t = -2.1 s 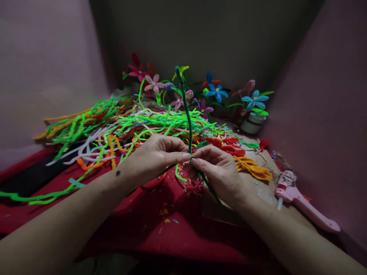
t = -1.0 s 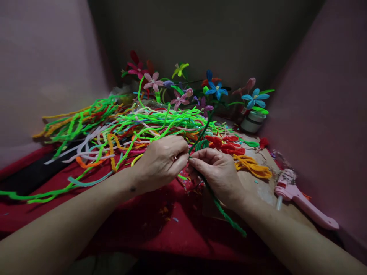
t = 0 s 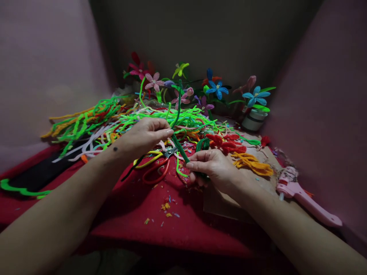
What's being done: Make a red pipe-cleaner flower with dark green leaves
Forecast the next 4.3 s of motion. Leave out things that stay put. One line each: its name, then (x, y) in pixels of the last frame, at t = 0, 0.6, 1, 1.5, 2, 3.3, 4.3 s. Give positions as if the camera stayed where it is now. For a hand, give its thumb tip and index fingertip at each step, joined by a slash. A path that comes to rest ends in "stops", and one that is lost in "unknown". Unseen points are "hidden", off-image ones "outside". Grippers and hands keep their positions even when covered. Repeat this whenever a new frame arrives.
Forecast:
dark green pipe-cleaner leaf: (181, 149) (181, 145) (185, 149) (186, 152) (194, 171) (197, 169) (192, 168)
left hand: (176, 134)/(170, 139) (172, 128)/(166, 136) (182, 140)/(177, 146) (187, 144)/(181, 152) (191, 158)/(188, 162) (194, 152)/(190, 158) (190, 150)/(191, 155)
right hand: (186, 164)/(191, 170) (188, 159)/(195, 167) (186, 157)/(187, 162) (185, 158)/(186, 171) (196, 153)/(192, 155) (187, 160)/(188, 167) (190, 156)/(192, 166)

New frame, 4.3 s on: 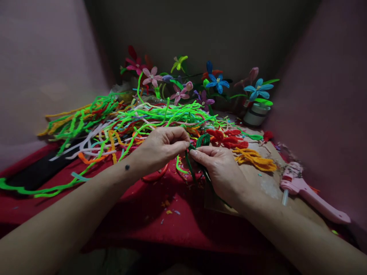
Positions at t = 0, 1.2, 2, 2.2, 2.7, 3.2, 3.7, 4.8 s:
dark green pipe-cleaner leaf: (191, 164) (187, 151) (185, 152) (188, 151) (187, 152) (185, 149) (185, 142) (192, 154)
left hand: (189, 146)/(190, 150) (188, 138)/(186, 139) (187, 138)/(187, 143) (192, 139)/(189, 146) (194, 140)/(184, 150) (189, 136)/(178, 144) (197, 150)/(188, 154) (192, 154)/(198, 154)
right hand: (189, 151)/(191, 162) (184, 160)/(183, 166) (186, 161)/(183, 167) (187, 159)/(184, 164) (187, 158)/(184, 163) (186, 159)/(182, 163) (190, 156)/(186, 162) (192, 158)/(192, 163)

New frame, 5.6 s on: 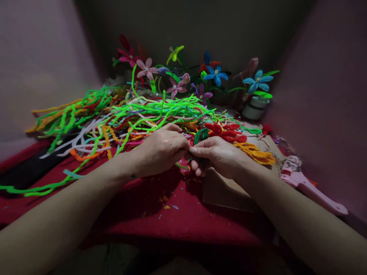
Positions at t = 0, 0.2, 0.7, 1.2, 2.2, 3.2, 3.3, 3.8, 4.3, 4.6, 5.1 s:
dark green pipe-cleaner leaf: (191, 151) (194, 143) (190, 136) (190, 142) (198, 136) (190, 146) (191, 147) (194, 152) (184, 123) (175, 126) (175, 127)
left hand: (188, 149)/(188, 157) (185, 141)/(185, 148) (183, 138)/(185, 141) (188, 144)/(188, 146) (192, 142)/(192, 143) (189, 146)/(186, 154) (190, 147)/(187, 154) (192, 151)/(191, 155) (190, 138)/(189, 133) (194, 139)/(190, 146) (193, 138)/(190, 141)
right hand: (190, 150)/(190, 159) (204, 129)/(196, 140) (193, 140)/(201, 142) (196, 141)/(192, 147) (196, 142)/(198, 142) (194, 144)/(194, 152) (195, 144)/(194, 151) (197, 154)/(201, 161) (198, 139)/(199, 144) (192, 144)/(193, 151) (187, 148)/(195, 153)

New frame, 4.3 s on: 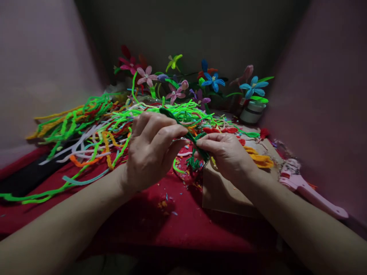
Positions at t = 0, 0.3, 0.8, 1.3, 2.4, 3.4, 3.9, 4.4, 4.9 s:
dark green pipe-cleaner leaf: (182, 128) (174, 131) (174, 132) (178, 134) (182, 145) (183, 138) (178, 134) (179, 133) (179, 143)
left hand: (188, 143)/(187, 138) (192, 144)/(188, 151) (191, 143)/(188, 145) (192, 146)/(189, 144) (183, 131)/(172, 140) (194, 148)/(185, 155) (192, 141)/(184, 147) (190, 143)/(181, 147) (176, 125)/(175, 129)
right hand: (196, 144)/(198, 149) (191, 149)/(192, 156) (186, 153)/(193, 158) (186, 153)/(193, 162) (188, 159)/(193, 169) (190, 158)/(194, 165) (185, 154)/(184, 162) (185, 154)/(184, 162) (184, 162)/(188, 171)

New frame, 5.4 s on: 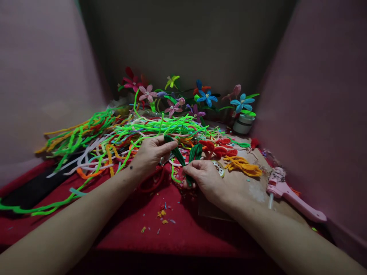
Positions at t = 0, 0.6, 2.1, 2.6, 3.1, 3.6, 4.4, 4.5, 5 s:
dark green pipe-cleaner leaf: (177, 154) (170, 145) (185, 148) (187, 145) (191, 148) (192, 148) (198, 146) (200, 144) (195, 144)
red pipe-cleaner flower: (211, 147) (211, 147) hidden (220, 138) (208, 140) (204, 143) (208, 146) stops
yellow-green tape roll with white core: (218, 169) hidden hidden (214, 166) (203, 170) (193, 177) (193, 176) (196, 176) (198, 178)
left hand: (179, 145)/(177, 148) (186, 153)/(181, 162) (191, 160)/(191, 162) (189, 155)/(193, 153) (192, 160)/(189, 160) (195, 160)/(195, 163) (195, 159)/(194, 168) (195, 162)/(197, 166) (193, 161)/(190, 172)
right hand: (183, 169)/(185, 180) (185, 162)/(185, 169) unknown

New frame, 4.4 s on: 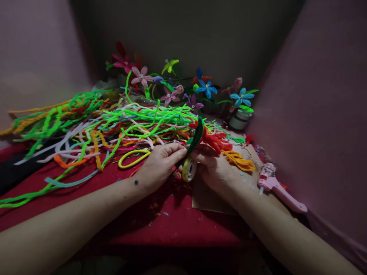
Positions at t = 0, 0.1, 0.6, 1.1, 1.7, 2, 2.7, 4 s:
red pipe-cleaner flower: (208, 138) (208, 139) (210, 139) (211, 141) (209, 140) (208, 139) (204, 134) (213, 148)
yellow-green tape roll with white core: (189, 169) (192, 169) (194, 171) (196, 171) (197, 170) (197, 169) (192, 161) hidden
left hand: (192, 152)/(191, 160) (192, 155)/(194, 158) (190, 154)/(186, 164) (192, 155)/(188, 165) (189, 158)/(190, 167) (190, 156)/(192, 163) (186, 151)/(190, 152) (192, 161)/(185, 169)
right hand: (192, 153)/(191, 148) (192, 153)/(192, 148) (193, 154)/(193, 148) (193, 155)/(193, 149) (194, 155)/(193, 148) (193, 153)/(190, 147) (188, 155)/(188, 144) (195, 158)/(195, 154)

